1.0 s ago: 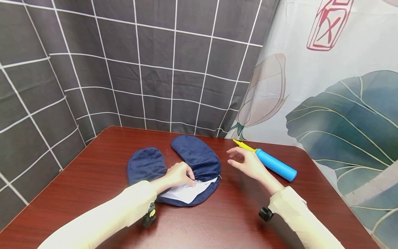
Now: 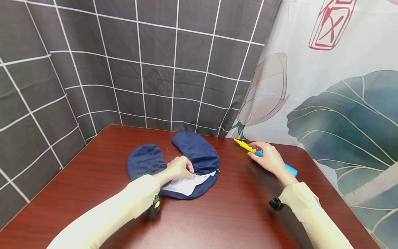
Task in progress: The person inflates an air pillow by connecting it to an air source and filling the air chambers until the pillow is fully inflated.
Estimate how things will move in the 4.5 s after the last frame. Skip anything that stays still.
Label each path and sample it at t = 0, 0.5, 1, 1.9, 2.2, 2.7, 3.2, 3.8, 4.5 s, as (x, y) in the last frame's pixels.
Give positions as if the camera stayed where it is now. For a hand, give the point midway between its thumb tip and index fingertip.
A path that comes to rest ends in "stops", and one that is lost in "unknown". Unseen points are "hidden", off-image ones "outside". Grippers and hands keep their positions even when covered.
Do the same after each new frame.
blue hand pump with yellow nozzle: (270, 160) (270, 160) (269, 160) (268, 160) (266, 159) (257, 161) (253, 164) (247, 168) (244, 178)
right hand: (252, 150) (258, 150) (263, 154) (263, 155) (262, 155) (253, 157) (248, 161) (240, 168) (237, 179)

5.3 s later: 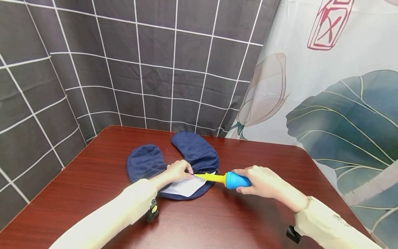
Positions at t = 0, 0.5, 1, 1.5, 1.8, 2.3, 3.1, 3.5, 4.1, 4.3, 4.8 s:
left hand: (195, 178) (195, 178) (196, 178) (196, 178) (196, 178) (195, 179) (196, 179) (197, 178) (212, 174) (218, 176) (226, 179)

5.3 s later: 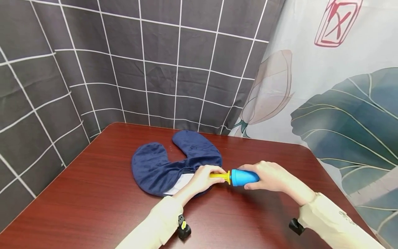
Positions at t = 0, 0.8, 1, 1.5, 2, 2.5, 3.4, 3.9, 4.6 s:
blue hand pump with yellow nozzle: (248, 178) (274, 178) (280, 177) (274, 178) (258, 175) (246, 175) (265, 177) (282, 178) (267, 177)
right hand: (246, 180) (280, 181) (288, 180) (279, 179) (259, 177) (242, 176) (267, 178) (290, 179) (269, 178)

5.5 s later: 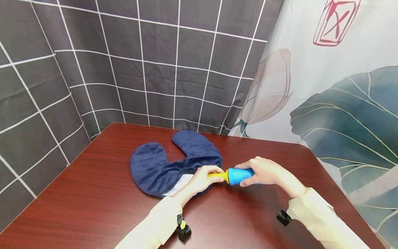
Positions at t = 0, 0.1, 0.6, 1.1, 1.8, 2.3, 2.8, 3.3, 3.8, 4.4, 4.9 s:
blue hand pump with yellow nozzle: (244, 176) (245, 176) (256, 176) (272, 179) (278, 180) (281, 180) (267, 177) (252, 175) (244, 175) (255, 174) (271, 175)
right hand: (240, 177) (242, 178) (256, 178) (276, 180) (285, 180) (288, 180) (269, 179) (250, 177) (240, 177) (254, 176) (275, 176)

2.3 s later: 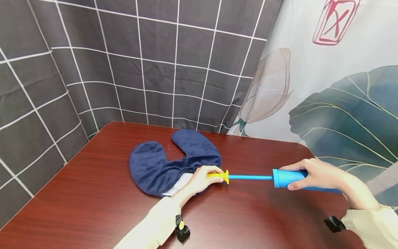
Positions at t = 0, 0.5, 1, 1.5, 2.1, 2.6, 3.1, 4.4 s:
blue hand pump with yellow nozzle: (280, 178) (266, 176) (251, 174) (244, 174) (254, 173) (270, 174) (279, 173) (241, 172)
right hand: (287, 179) (268, 178) (249, 176) (239, 176) (253, 175) (274, 175) (286, 174) (238, 173)

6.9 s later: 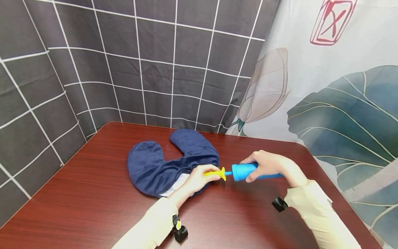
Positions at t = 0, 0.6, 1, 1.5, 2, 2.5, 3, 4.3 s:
blue hand pump with yellow nozzle: (247, 172) (243, 172) (259, 172) (277, 172) (274, 174) (259, 174) (243, 176) (279, 178)
right hand: (246, 174) (242, 175) (262, 175) (284, 174) (280, 175) (258, 177) (240, 178) (286, 179)

